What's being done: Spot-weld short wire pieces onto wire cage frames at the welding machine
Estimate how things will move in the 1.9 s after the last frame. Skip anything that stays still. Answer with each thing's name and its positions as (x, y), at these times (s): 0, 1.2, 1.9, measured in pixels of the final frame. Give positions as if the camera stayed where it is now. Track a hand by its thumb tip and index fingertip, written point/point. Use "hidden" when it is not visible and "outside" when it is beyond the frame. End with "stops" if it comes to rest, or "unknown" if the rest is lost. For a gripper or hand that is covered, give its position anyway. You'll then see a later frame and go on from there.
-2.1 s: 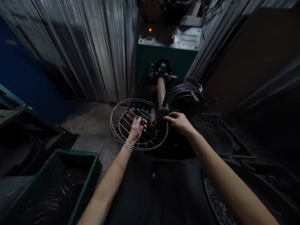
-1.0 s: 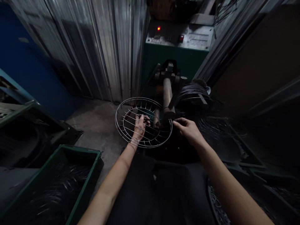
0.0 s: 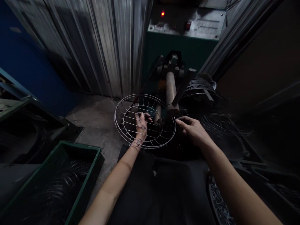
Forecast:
right hand: (174, 119)/(175, 122) (170, 112)/(176, 114) (181, 120)/(182, 122)

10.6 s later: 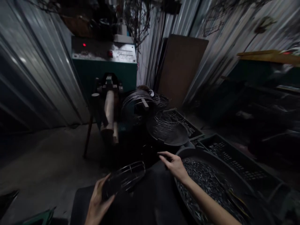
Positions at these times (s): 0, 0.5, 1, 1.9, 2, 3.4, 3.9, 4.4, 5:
round wire cage frame with few struts: (126, 178) hidden hidden (131, 201) (131, 202) (119, 168) (117, 164) (116, 160) (115, 158)
short wire piece: hidden hidden hidden hidden hidden (117, 162) (116, 157) (114, 154) (114, 151)
right hand: (159, 156)/(156, 155) (163, 116)/(161, 113) outside/(165, 223) (209, 196)/(207, 193) (209, 197)/(207, 194) (124, 171)/(116, 170) (122, 165)/(114, 165) (121, 161)/(112, 162) (120, 160)/(112, 161)

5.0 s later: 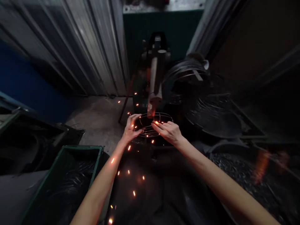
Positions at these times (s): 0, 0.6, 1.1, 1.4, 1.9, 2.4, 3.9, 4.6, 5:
round wire cage frame with few struts: (154, 125) (153, 132) (152, 139) (158, 139) (156, 140) (154, 133) (155, 131) (163, 139) (161, 139)
short wire piece: hidden hidden hidden (219, 163) (157, 132) (153, 124) hidden hidden hidden
short wire piece: hidden hidden hidden hidden hidden hidden hidden (217, 166) (161, 132)
right hand: (159, 128)/(151, 127) (230, 191)/(231, 186) (252, 200)/(247, 199) (222, 167)/(219, 164) (160, 140)/(155, 135) (161, 133)/(153, 131) (221, 180)/(221, 180) (221, 169)/(217, 163) (165, 141)/(157, 135)

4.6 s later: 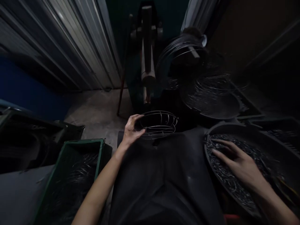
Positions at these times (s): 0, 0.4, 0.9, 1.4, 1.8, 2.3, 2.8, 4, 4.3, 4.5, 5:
round wire cage frame with few struts: (157, 124) (154, 125) (148, 116) (147, 111) (145, 110) (150, 118) (149, 120) (150, 122) (149, 120) (150, 117) (149, 116)
short wire piece: (209, 144) (154, 118) (147, 109) (146, 105) hidden hidden hidden hidden hidden hidden hidden
left hand: (144, 128)/(141, 117) (143, 129)/(144, 116) (140, 121)/(138, 109) (139, 116)/(138, 105) (137, 115)/(130, 102) (141, 123)/(132, 110) (140, 124)/(131, 110) (142, 126)/(142, 113) (142, 124)/(140, 112) (143, 122)/(140, 110) (142, 120)/(140, 108)
right hand: (213, 146)/(210, 141) (159, 127)/(151, 122) (153, 117)/(146, 116) (153, 113)/(145, 112) (161, 119)/(153, 115) (214, 165)/(216, 166) (228, 151)/(227, 152) (156, 122)/(146, 121) (155, 120)/(147, 119) (155, 118)/(146, 118) (154, 118)/(144, 116)

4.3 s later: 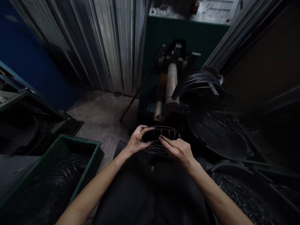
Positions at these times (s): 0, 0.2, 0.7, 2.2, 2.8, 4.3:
round wire cage frame with few struts: (161, 139) (162, 137) (162, 136) (159, 144) (165, 146) (159, 131)
short wire piece: hidden hidden hidden hidden (175, 154) (161, 124)
left hand: (151, 141)/(154, 128) (153, 139)/(154, 126) (152, 137)/(154, 125) (144, 145)/(144, 131) (151, 144)/(160, 134) (147, 131)/(153, 120)
right hand: (167, 141)/(159, 138) (168, 139)/(159, 137) (167, 139)/(157, 134) (243, 209)/(240, 209) (179, 161)/(176, 156) (166, 133)/(158, 131)

